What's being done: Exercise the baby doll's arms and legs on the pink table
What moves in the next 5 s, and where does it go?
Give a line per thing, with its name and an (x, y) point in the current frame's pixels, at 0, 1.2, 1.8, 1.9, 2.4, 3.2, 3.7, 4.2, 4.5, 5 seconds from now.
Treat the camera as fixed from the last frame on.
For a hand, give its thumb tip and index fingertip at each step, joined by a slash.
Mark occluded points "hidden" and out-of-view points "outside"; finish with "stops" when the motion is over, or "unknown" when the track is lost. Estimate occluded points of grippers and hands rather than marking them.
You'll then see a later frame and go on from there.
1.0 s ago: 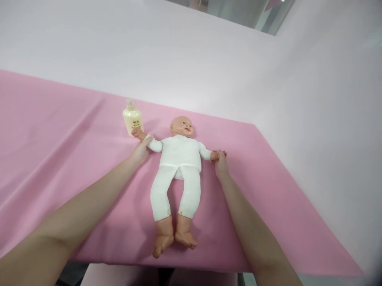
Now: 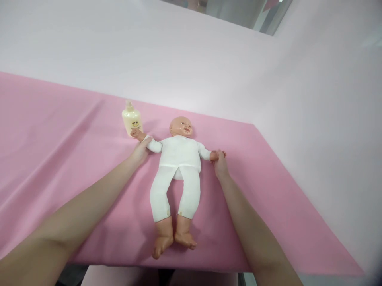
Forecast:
left hand: (153, 135)/(151, 138) (153, 135)/(150, 138) (153, 135)/(150, 138) (153, 135)/(150, 138) (153, 135)/(151, 138) (153, 136)/(149, 138) (149, 136)/(144, 135) (144, 129)/(145, 135) (145, 129)/(144, 134) (175, 161)/(179, 155)
right hand: (217, 144)/(213, 152) (217, 145)/(213, 153) (217, 145)/(213, 152) (217, 145)/(213, 152) (208, 151)/(210, 154) (217, 146)/(218, 152) (221, 151)/(227, 153) (201, 170)/(197, 170) (194, 228)/(180, 212) (198, 165)/(193, 170)

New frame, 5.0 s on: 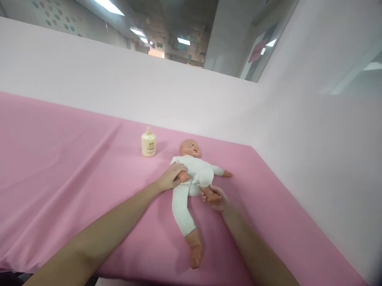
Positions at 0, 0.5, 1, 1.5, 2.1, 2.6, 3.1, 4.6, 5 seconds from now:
left hand: (184, 179)/(188, 173) (165, 154)/(161, 153) (166, 156)/(162, 152) (180, 172)/(181, 163) (182, 169)/(179, 162) (167, 154)/(166, 156) (172, 158)/(170, 158) (180, 171)/(180, 166) (182, 170)/(180, 164)
right hand: (206, 182)/(201, 187) (220, 246)/(197, 238) (223, 263)/(199, 261) (217, 218)/(197, 223) (205, 193)/(191, 215) (213, 256)/(186, 241) (212, 242)/(193, 238) (207, 192)/(195, 206) (203, 211)/(187, 220)

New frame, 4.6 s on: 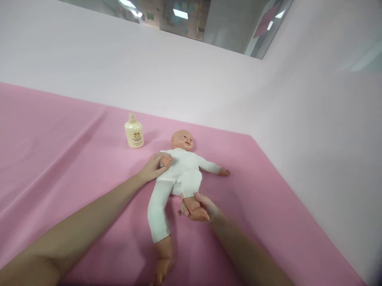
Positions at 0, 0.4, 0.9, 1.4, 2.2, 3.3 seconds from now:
right hand: (196, 189)/(183, 204) (191, 211)/(175, 218) (186, 222)/(170, 223) (185, 223)/(169, 224) (184, 227)/(170, 225) (183, 228)/(170, 225)

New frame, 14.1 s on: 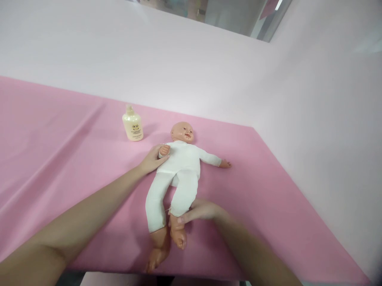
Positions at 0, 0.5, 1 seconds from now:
left hand: (171, 154)/(168, 150) (171, 153)/(167, 151) (161, 144)/(162, 145)

